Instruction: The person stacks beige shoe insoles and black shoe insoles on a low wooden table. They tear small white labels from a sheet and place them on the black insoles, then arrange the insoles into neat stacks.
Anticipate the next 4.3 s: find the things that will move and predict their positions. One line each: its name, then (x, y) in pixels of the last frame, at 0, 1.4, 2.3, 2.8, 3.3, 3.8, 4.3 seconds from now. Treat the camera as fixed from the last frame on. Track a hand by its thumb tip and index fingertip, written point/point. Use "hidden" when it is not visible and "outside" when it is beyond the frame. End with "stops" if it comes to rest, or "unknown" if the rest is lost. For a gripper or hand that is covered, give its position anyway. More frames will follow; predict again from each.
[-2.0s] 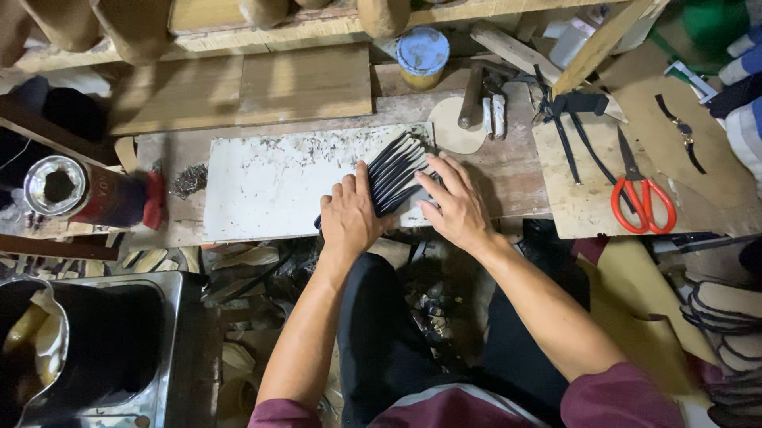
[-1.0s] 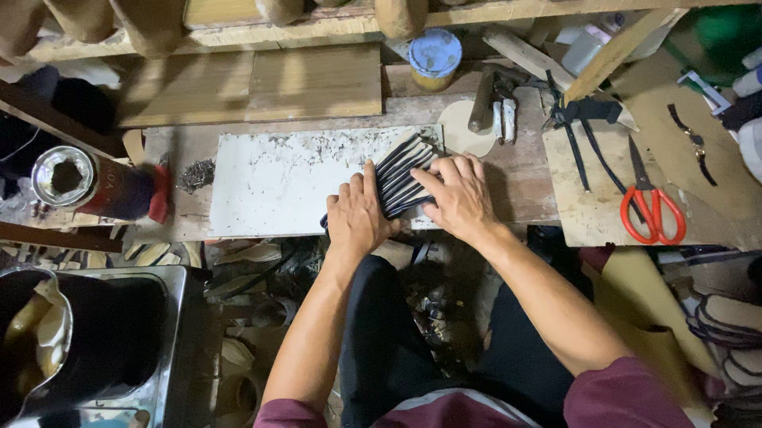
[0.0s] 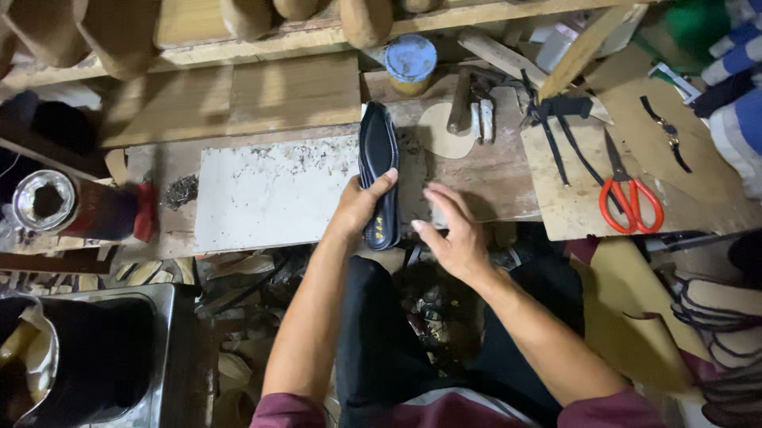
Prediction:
stack of black insoles: (377, 178) (382, 174) (374, 175) (366, 165) (363, 169) (357, 177) (357, 177)
black insole: (380, 166) (391, 163) (424, 155) (406, 166) (410, 172) stops
left hand: (393, 174)/(374, 181) (376, 197)/(369, 185) (372, 200)/(353, 181) (406, 204)/(379, 180) (387, 199)/(371, 178) (433, 278)/(436, 269) (455, 340)/(456, 324)
right hand: (420, 224)/(430, 188) (407, 203)/(414, 171) (433, 194)/(446, 162) (417, 203)/(428, 176) (436, 208)/(444, 186) (524, 279)/(525, 263) (635, 300)/(641, 288)

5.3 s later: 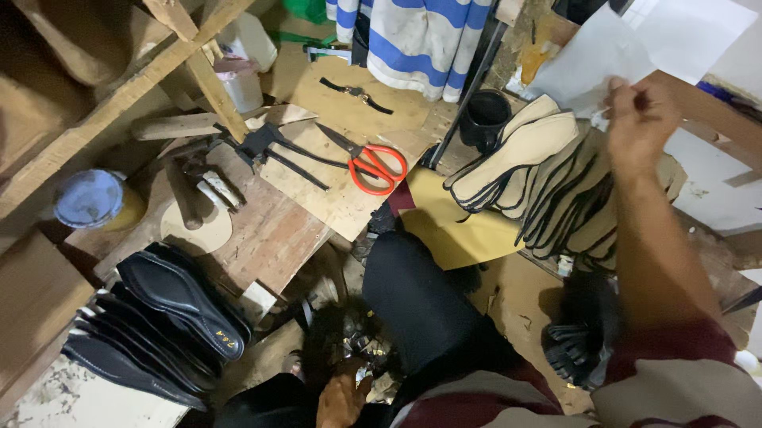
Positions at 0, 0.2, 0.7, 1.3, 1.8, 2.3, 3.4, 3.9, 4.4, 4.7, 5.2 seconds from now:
white label sheet: (592, 65) (593, 62) (359, 354) (330, 422) outside (321, 327) (266, 403) (280, 406) (272, 426) outside outside
left hand: (365, 382)/(360, 362) (368, 378)/(365, 369) (355, 364)/(360, 329) (334, 382)/(335, 358) (325, 385)/(322, 359) (333, 401)/(338, 376) outside/(325, 421) (288, 414)/(295, 401) outside/(294, 403) (284, 409)/(294, 384) (298, 395)/(296, 375)
right hand: (618, 85)/(614, 94) (612, 114)/(607, 123) (384, 422)/(375, 415) (369, 357)/(357, 341) (360, 393)/(338, 381) (347, 304)/(338, 293) (361, 349)/(333, 354) (324, 317)/(318, 275) (315, 346)/(299, 307) (301, 362)/(284, 340) (283, 395)/(268, 384)

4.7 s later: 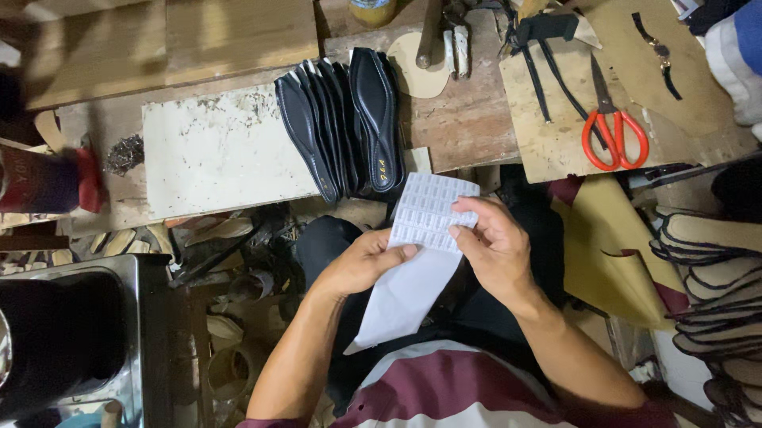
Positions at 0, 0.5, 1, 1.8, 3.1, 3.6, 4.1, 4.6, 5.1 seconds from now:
white label sheet: (417, 256) (430, 261) (429, 275) (431, 269) (448, 276) (439, 294) (436, 288) (413, 266) (408, 254)
black insole: (375, 119) (375, 119) (375, 119) (375, 119) (375, 119) (375, 119) (375, 119) (375, 119) (391, 113)
left hand: (413, 251)/(428, 242) (426, 252)/(431, 238) (408, 225)/(418, 248) (416, 231)/(416, 237) (426, 240)/(426, 211) (427, 240)/(421, 207) (414, 241)/(412, 212) (394, 228)/(381, 200) (407, 220)/(380, 166)
right hand: (453, 231)/(458, 203) (435, 240)/(435, 223) (428, 254)/(425, 245) (426, 259)/(421, 246) (439, 248)/(436, 221) (436, 263)/(418, 250) (419, 264)/(401, 248) (437, 233)/(437, 203) (428, 151)/(450, 103)

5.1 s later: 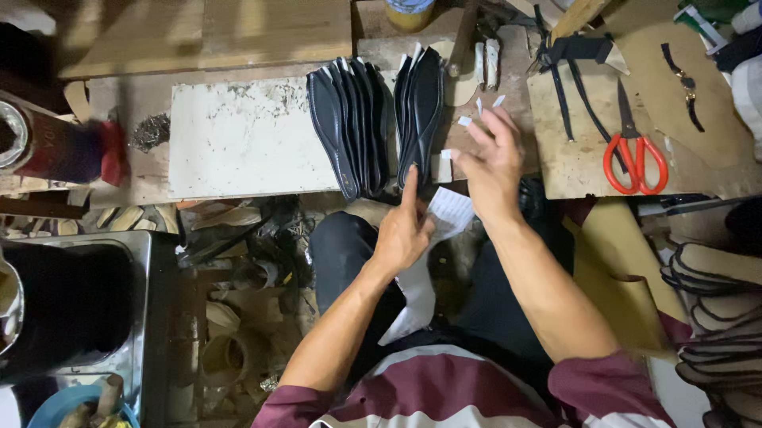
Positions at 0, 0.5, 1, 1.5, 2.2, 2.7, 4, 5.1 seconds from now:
white label sheet: (426, 256) (421, 251) (429, 212) (432, 214) (438, 220) (440, 223) (437, 222) (436, 230)
black insole: (419, 117) (411, 116) (405, 114) (399, 116) (400, 119) (400, 120) (406, 118) (473, 110)
left hand: (428, 222)/(407, 166) (425, 214)/(403, 166) (409, 218)/(390, 167) (416, 216)/(390, 169) (419, 216)/(395, 169) (423, 217)/(401, 170) (420, 218)/(400, 170) (419, 217)/(407, 164)
right hand: (455, 157)/(483, 112) (423, 124)/(470, 79) (417, 122)/(459, 72) (413, 120)/(447, 70) (410, 125)/(436, 71) (408, 125)/(427, 73) (410, 128)/(431, 77) (411, 123)/(434, 87)

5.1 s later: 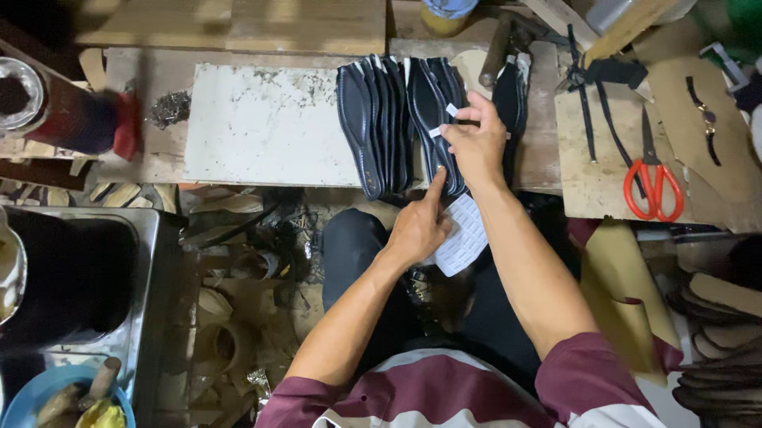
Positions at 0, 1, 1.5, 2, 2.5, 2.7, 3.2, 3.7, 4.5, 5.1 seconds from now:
white label sheet: (461, 238) (455, 239) (460, 246) (438, 279) (439, 290) (438, 292) (436, 290) (439, 283) (441, 313) (447, 311)
black insole: (432, 125) (435, 123) (430, 137) (427, 189) (507, 143) (513, 132) stops
black insole: hidden hidden hidden (452, 126) (452, 126) (452, 126) (448, 120) (435, 174) (470, 216) (482, 211)
left hand: (445, 223)/(438, 169) (443, 224)/(439, 167) (443, 236)/(439, 198) (434, 220)/(444, 216) (446, 238)/(447, 225) (442, 242)/(444, 233) (434, 241)/(437, 232) (443, 220)/(446, 203) (463, 264)/(465, 252) (473, 261)/(474, 249)
right hand: (444, 128)/(470, 95) (444, 129)/(459, 90) (437, 147)/(450, 104) (449, 206)/(479, 159) (513, 148)/(570, 107) (493, 150)/(529, 110) (448, 173)/(463, 136) (454, 238)/(484, 198) (475, 230)/(492, 191) (476, 223)/(506, 186)

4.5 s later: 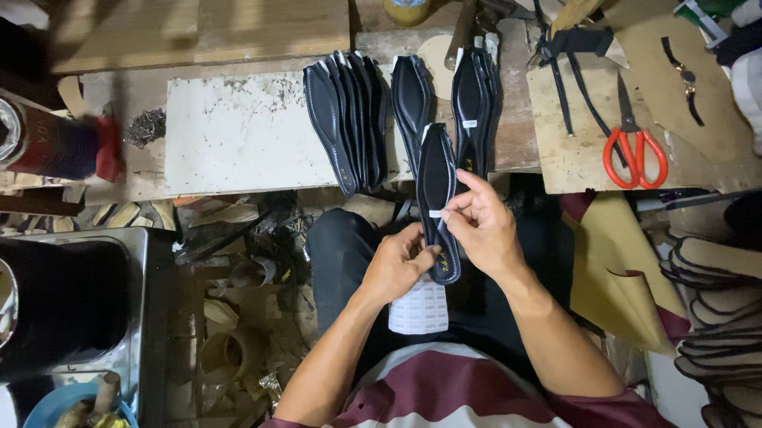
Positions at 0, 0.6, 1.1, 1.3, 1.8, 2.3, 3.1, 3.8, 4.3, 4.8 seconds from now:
white label sheet: (418, 302) (423, 299) (428, 293) (428, 289) (421, 289) (423, 272) (427, 297) (420, 298) (427, 290) (423, 278)
black insole: (438, 202) (448, 196) (453, 186) (478, 126) (473, 106) (473, 106) (473, 106) (473, 106) hidden hidden
black insole: (412, 113) (412, 113) (412, 113) (412, 113) (414, 116) (420, 162) (440, 186) (443, 191) (469, 118) (502, 112)
left hand: (436, 251)/(438, 239) (444, 247)/(446, 234) (443, 246)/(445, 225) (434, 239)/(434, 222) (421, 237)/(422, 224) (433, 207)/(436, 191) (446, 234)/(448, 209) (446, 244)/(452, 223) (424, 239)/(424, 217) (407, 220)/(409, 205)
right hand: (446, 216)/(459, 174) (445, 209)/(469, 169) (461, 194)/(475, 163) (487, 127)/(519, 91) (425, 159)/(433, 110) (447, 210)/(457, 184) (446, 195)/(447, 192) (445, 199)/(452, 176) (455, 143)/(494, 99) (490, 139)/(523, 103)

